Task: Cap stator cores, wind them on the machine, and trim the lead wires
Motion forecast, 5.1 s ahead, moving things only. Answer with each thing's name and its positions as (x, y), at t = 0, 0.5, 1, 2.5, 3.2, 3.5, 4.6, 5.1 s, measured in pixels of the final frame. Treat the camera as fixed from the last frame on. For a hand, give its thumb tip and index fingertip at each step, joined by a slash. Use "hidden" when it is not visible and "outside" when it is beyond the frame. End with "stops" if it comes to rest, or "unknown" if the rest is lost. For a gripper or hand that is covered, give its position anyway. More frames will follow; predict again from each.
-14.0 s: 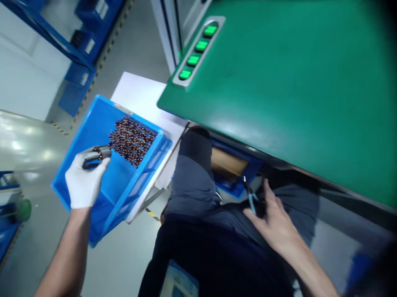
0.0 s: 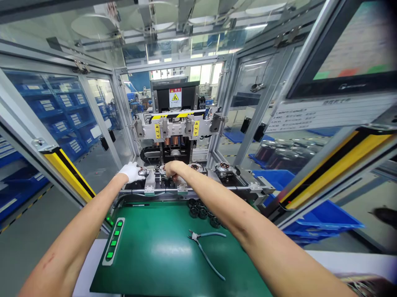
copper-wound stator: (142, 172) (147, 220) (149, 229) (149, 229) (145, 232) (130, 231) (130, 226) (130, 226)
copper-wound stator: hidden (164, 222) (164, 237) (164, 237) (155, 235) (138, 234) (138, 227) (138, 227)
copper-wound stator: (195, 167) (195, 167) (195, 167) (149, 248) (143, 244) (128, 241) stops
copper-wound stator: (224, 166) (224, 166) (222, 167) (211, 267) (157, 245) (137, 243) (138, 240) (138, 240)
left hand: (143, 178)/(139, 172) (148, 222)/(144, 221) (174, 184)/(171, 183) (150, 255)/(144, 252) (145, 249)/(142, 236) (125, 249)/(128, 233) (196, 267)/(188, 271) (250, 252)/(246, 239)

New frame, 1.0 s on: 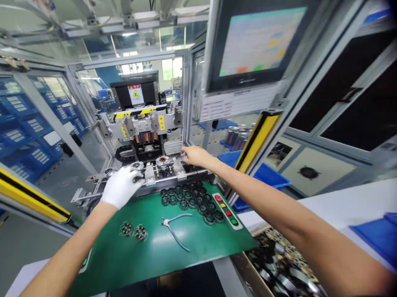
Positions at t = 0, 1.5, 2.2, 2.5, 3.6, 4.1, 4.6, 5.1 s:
copper-wound stator: (127, 229) (127, 229) (122, 231) (106, 234) (105, 230) stops
copper-wound stator: (141, 233) (141, 233) (132, 231) (114, 235) (114, 229) stops
copper-wound stator: (163, 160) (125, 244) (120, 242) (104, 244) stops
copper-wound stator: (186, 157) (178, 244) (134, 239) (114, 243) stops
black-capped stator core: hidden hidden hidden hidden (216, 215) (213, 216) (201, 236) (141, 261)
black-capped stator core: hidden hidden hidden hidden (225, 213) (224, 215) (225, 225) (189, 251)
left hand: (141, 181)/(140, 179) (127, 251)/(121, 249) (122, 247)/(119, 235) (102, 252)/(104, 237) (169, 248)/(162, 254) (211, 223)/(208, 214) (203, 243)/(199, 227) (147, 260)/(139, 250)
right hand: (180, 166)/(180, 159) (178, 261)/(176, 246) (126, 249)/(129, 236) (105, 252)/(109, 238) (233, 239)/(227, 229) (222, 221)/(220, 204) (222, 230)/(225, 230) (186, 260)/(183, 248)

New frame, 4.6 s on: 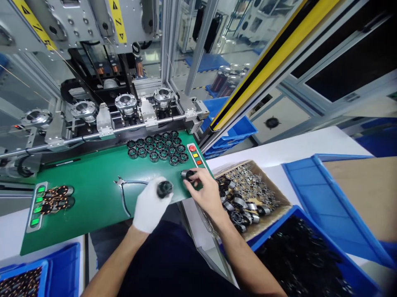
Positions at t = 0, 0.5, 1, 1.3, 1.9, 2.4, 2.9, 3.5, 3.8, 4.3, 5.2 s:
black-capped stator core: (164, 189) (97, 221) (83, 226) (91, 222) (92, 216) (66, 198) (14, 112) (27, 115) (41, 123) (39, 126) (33, 117)
black-capped stator core: (189, 177) (150, 205) (148, 206) (146, 205) (123, 209) (84, 195) (77, 102) (83, 106) (86, 108) (81, 111) (81, 111)
left hand: (166, 192)/(164, 179) (106, 216)/(99, 207) (97, 222)/(88, 210) (102, 217)/(94, 204) (101, 222)/(95, 196) (76, 204)/(74, 173) (19, 109)/(4, 110) (34, 119)/(25, 116) (43, 131)/(35, 111) (39, 133)/(31, 115) (172, 168)/(172, 168)
right hand: (186, 180)/(188, 180) (147, 210)/(144, 202) (144, 211)/(142, 199) (141, 210)/(141, 197) (116, 223)/(126, 190) (81, 208)/(95, 178) (77, 108)/(75, 100) (79, 115)/(80, 107) (91, 112)/(82, 106) (86, 128)/(70, 105) (177, 168)/(185, 164)

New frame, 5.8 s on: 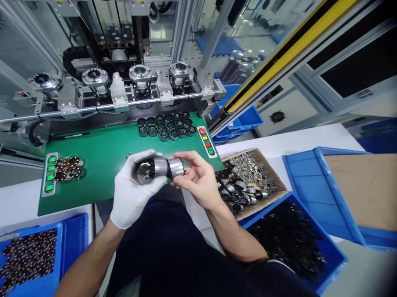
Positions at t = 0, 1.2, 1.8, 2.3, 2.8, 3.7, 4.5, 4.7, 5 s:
black-capped stator core: (158, 167) (106, 181) (112, 187) (124, 54) (134, 60) (136, 60) (140, 71) (142, 71) (137, 70)
black-capped stator core: (176, 168) (173, 169) (173, 170) (188, 46) (183, 54) (183, 64) (182, 66) (183, 67) (176, 67)
left hand: (169, 173)/(154, 152) (111, 183)/(106, 174) (116, 186)/(111, 179) (131, 63)/(127, 42) (139, 69)/(137, 58) (138, 70)/(136, 57) (147, 81)/(143, 60) (145, 88)/(139, 63) (43, 72)/(30, 50)
right hand: (168, 181)/(172, 157) (170, 174)/(170, 168) (168, 173)/(171, 168) (183, 60)/(179, 46) (179, 66)/(175, 58) (182, 72)/(173, 62) (183, 72)/(173, 63) (182, 74)/(174, 64) (183, 78)/(171, 63)

